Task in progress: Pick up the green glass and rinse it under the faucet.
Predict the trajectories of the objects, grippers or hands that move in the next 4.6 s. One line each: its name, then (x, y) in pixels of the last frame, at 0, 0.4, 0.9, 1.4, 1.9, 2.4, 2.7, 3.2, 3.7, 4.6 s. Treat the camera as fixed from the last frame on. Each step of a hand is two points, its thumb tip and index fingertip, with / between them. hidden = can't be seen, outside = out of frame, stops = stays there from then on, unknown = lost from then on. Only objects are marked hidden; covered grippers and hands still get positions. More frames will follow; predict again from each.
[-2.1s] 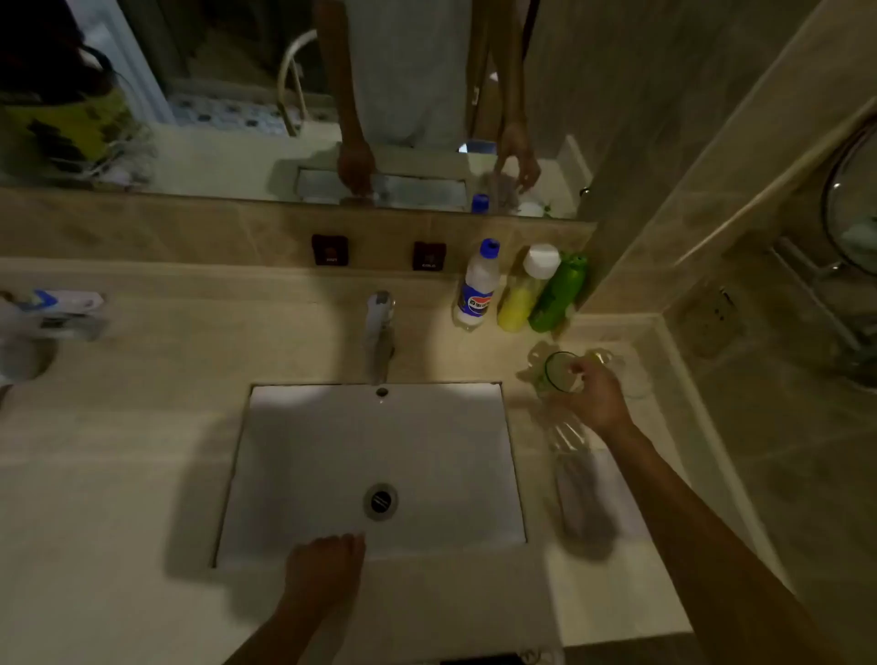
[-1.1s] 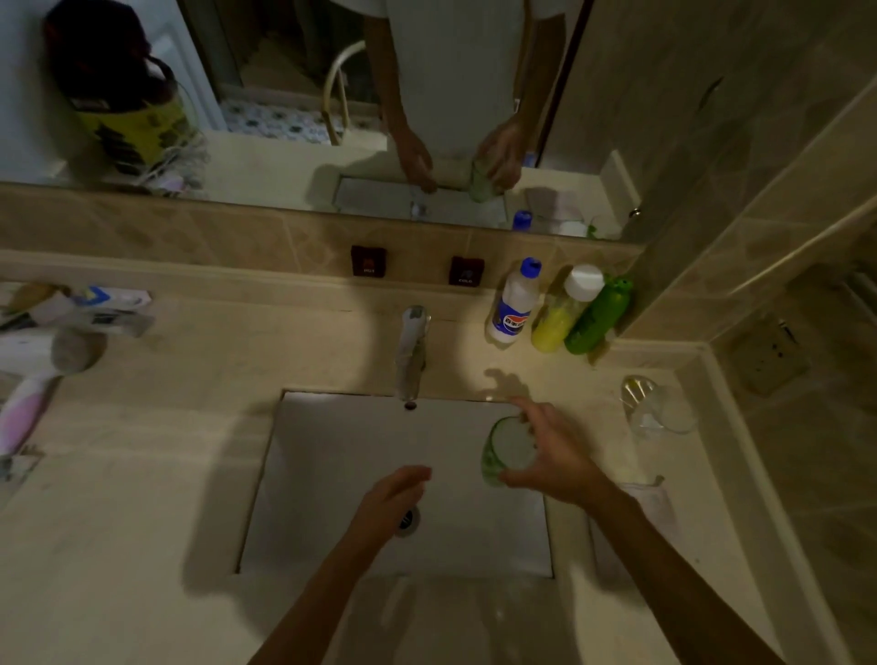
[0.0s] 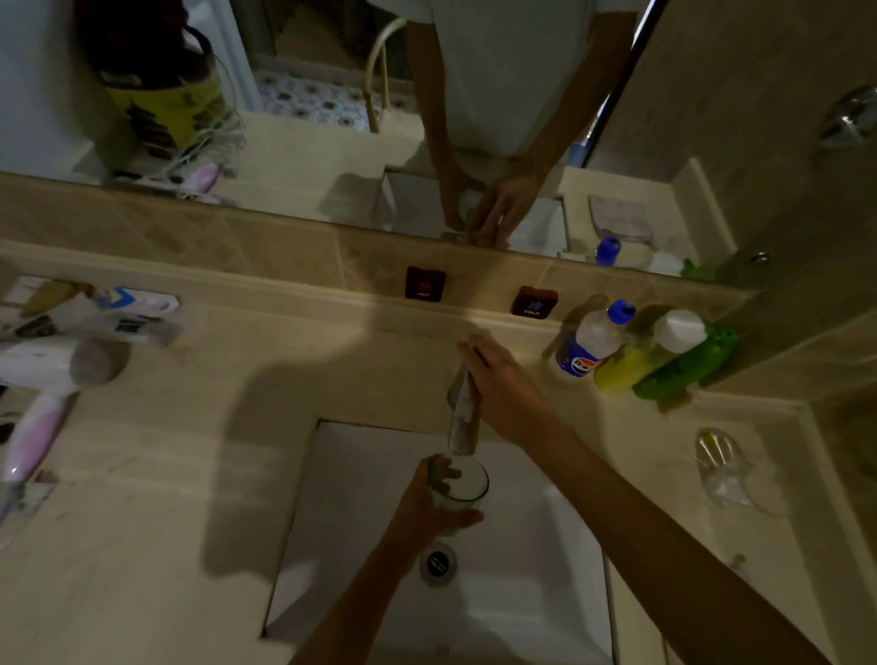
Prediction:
green drinking glass: (458, 483) (460, 468) (461, 467) (459, 484) (450, 498) (455, 503) (449, 501) (444, 503) (451, 513) (446, 519)
left hand: (482, 522)/(451, 465) (482, 504)/(451, 443) (482, 504)/(454, 443) (479, 525)/(451, 457) (441, 477)/(449, 475) (444, 493)/(448, 479) (433, 499)/(441, 482) (434, 494)/(440, 483) (438, 494)/(445, 490) (432, 522)/(447, 497)
right hand: (473, 388)/(462, 340) (477, 380)/(462, 350) (482, 375)/(460, 350) (475, 449)/(467, 458) (461, 472)/(451, 473) (448, 485)/(444, 489) (452, 472)/(441, 474) (453, 478)/(441, 477) (455, 478)/(442, 483) (461, 483)/(446, 488)

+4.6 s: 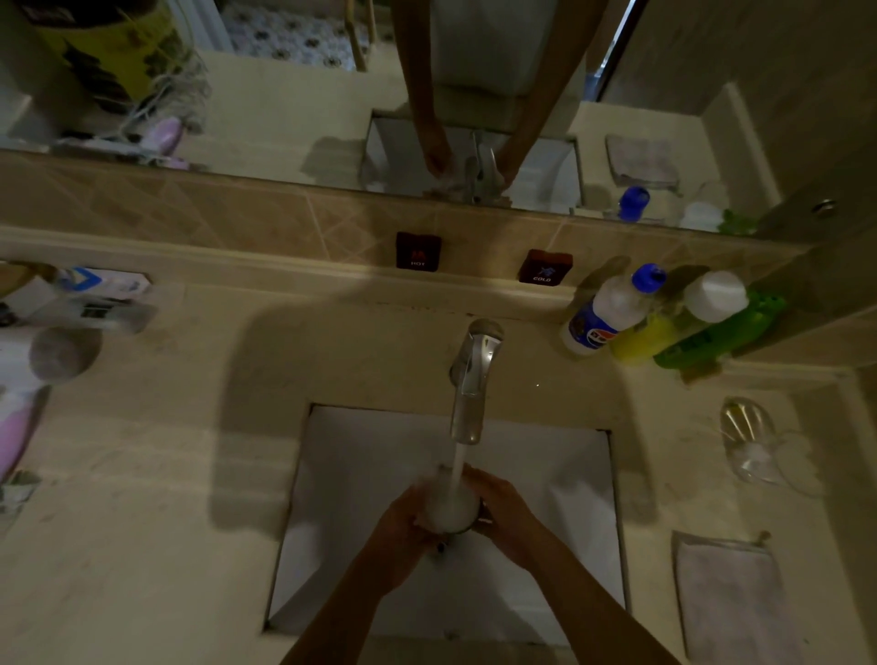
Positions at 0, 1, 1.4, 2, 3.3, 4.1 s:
green drinking glass: (451, 506) (443, 520) stops
left hand: (436, 508)/(451, 481) (430, 478)/(467, 493) (439, 480)/(465, 491) (439, 490)/(452, 504) (444, 479)/(463, 498) (442, 484)/(461, 500)
right hand: (465, 468)/(450, 473) (454, 506)/(474, 489) (444, 472)/(447, 482) (440, 506)/(439, 494) (445, 496)/(446, 484) (437, 507)/(451, 486)

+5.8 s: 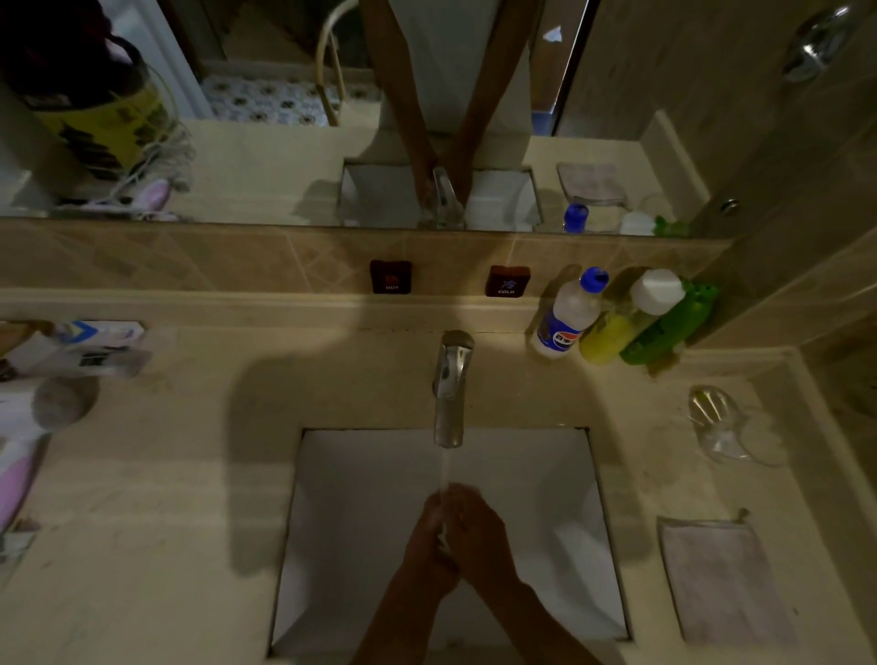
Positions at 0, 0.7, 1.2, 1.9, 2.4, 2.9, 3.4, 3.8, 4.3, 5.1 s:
green drinking glass: (444, 532) (447, 523) (438, 520) (433, 523) (439, 529) (444, 526) (448, 529) (452, 521) (444, 501) (448, 523)
left hand: (447, 502)/(471, 503) (434, 494)/(463, 501) (436, 473)/(456, 487) (433, 487)/(450, 501) (433, 478)/(464, 494) (427, 484)/(466, 495) (438, 487)/(462, 496) (436, 483)/(476, 500) (433, 494)/(436, 477) (439, 505)/(437, 491)
right hand: (445, 495)/(441, 499) (448, 487)/(442, 489) (437, 499)/(432, 486) (432, 514)/(441, 479) (434, 489)/(444, 474) (450, 474)/(449, 477) (447, 475)/(451, 477) (464, 483)/(450, 496) (459, 479)/(448, 469) (463, 485)/(450, 499)

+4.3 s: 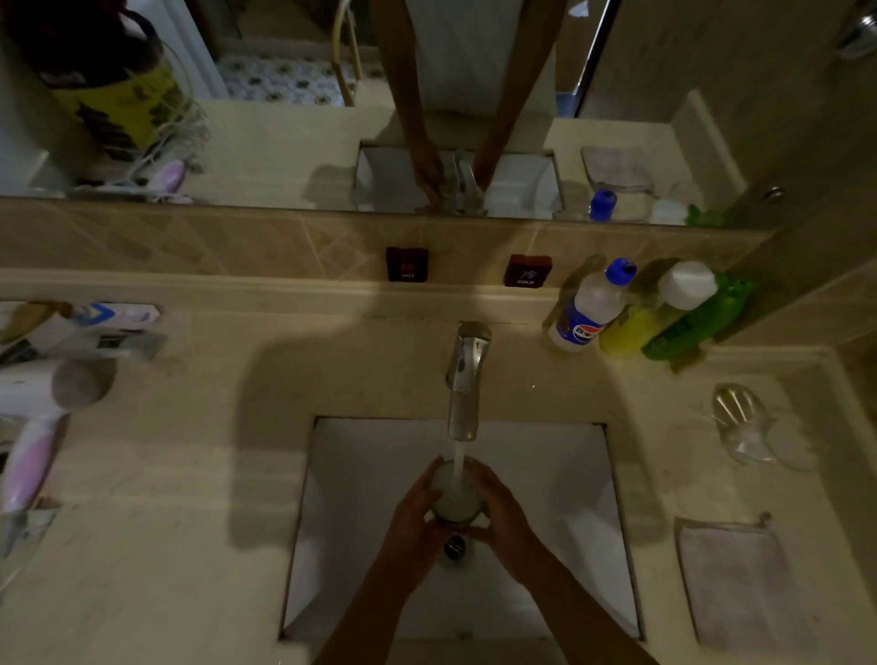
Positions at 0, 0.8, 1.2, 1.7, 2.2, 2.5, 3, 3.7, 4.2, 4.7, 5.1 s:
green drinking glass: (456, 494) (459, 515) (451, 524) (461, 529) (451, 526) (449, 523) (470, 505) (456, 531) (492, 546) (539, 580) (551, 591)
left hand: (445, 486)/(448, 469) (451, 498)/(449, 483) (442, 479)/(463, 491) (450, 484)/(467, 492) (441, 486)/(471, 494) (448, 481)/(481, 491) (454, 466)/(477, 475) (465, 488)/(476, 519) (421, 520)/(462, 515) (438, 569)/(469, 576) (426, 624)/(416, 628)
right hand: (472, 473)/(461, 462) (476, 479)/(462, 492) (460, 496)/(474, 486) (457, 479)/(453, 480) (452, 476)/(457, 475) (446, 490)/(450, 475) (500, 423)/(492, 390) (475, 442)/(459, 393) (470, 595)/(478, 548) (512, 644)/(543, 548) (525, 635)/(558, 547)

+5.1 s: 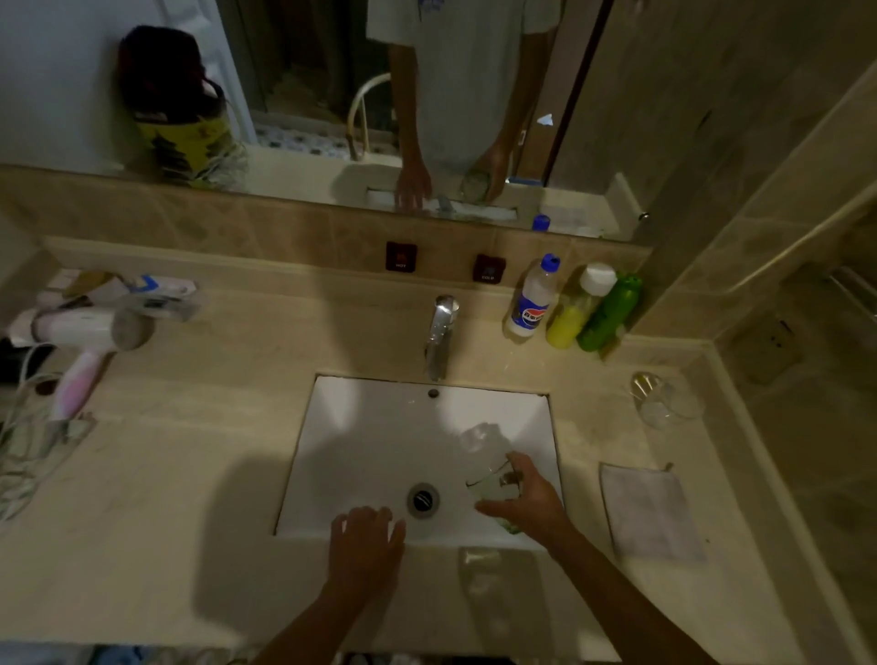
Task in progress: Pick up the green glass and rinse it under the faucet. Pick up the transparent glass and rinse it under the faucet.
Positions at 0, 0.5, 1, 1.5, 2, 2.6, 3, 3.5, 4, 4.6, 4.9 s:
green drinking glass: (497, 494) (488, 480) (487, 474) (488, 486) (527, 486) (607, 398) stops
transparent drinking glass: (670, 406) (670, 406) (670, 406) (670, 406) (670, 406) (670, 406) (670, 406) (670, 406) (672, 405) (583, 474) (467, 464)
left hand: (397, 529)/(387, 538) (394, 538)/(382, 550) (393, 531)/(386, 544) (389, 535)/(381, 549) (394, 534)/(386, 543) (391, 539)/(380, 545) (392, 538)/(379, 550) (391, 538)/(379, 553) (397, 528)/(385, 550) (384, 543)/(383, 561) (405, 459)/(425, 463)
right hand: (475, 508)/(504, 457) (477, 516)/(485, 444) (479, 511)/(477, 443) (475, 519)/(486, 455) (508, 508)/(529, 454) (592, 411)/(623, 396) (594, 408)/(629, 378) (646, 442)/(658, 440) (655, 415)/(687, 399) (566, 490)/(588, 459) (452, 466)/(476, 447)

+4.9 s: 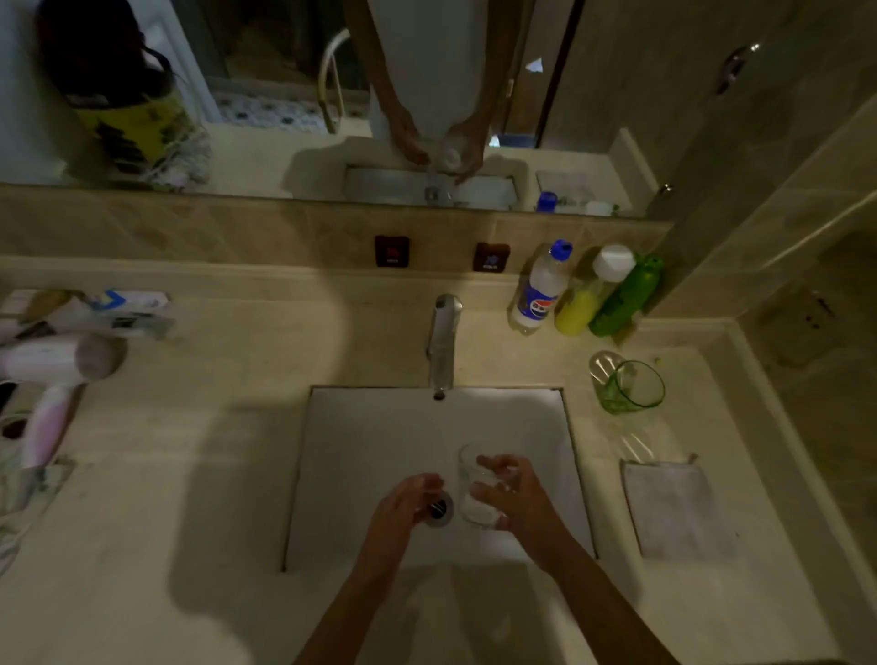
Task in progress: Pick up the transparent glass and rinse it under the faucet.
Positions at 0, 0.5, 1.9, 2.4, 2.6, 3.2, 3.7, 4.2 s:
transparent drinking glass: (484, 483) (417, 452) (447, 438) (441, 444) (439, 453) (434, 455) (431, 450) (440, 453)
left hand: (416, 485)/(438, 487) (426, 433)/(415, 432) (464, 438)/(442, 414) (426, 426)/(435, 430) (426, 439)/(434, 436) stops
right hand: (469, 492)/(492, 464) (457, 433)/(456, 429) (454, 413)/(438, 432) (443, 419)/(438, 419) (446, 417)/(432, 423) (438, 427)/(427, 424) (439, 422)/(430, 425) (438, 421)/(432, 430)

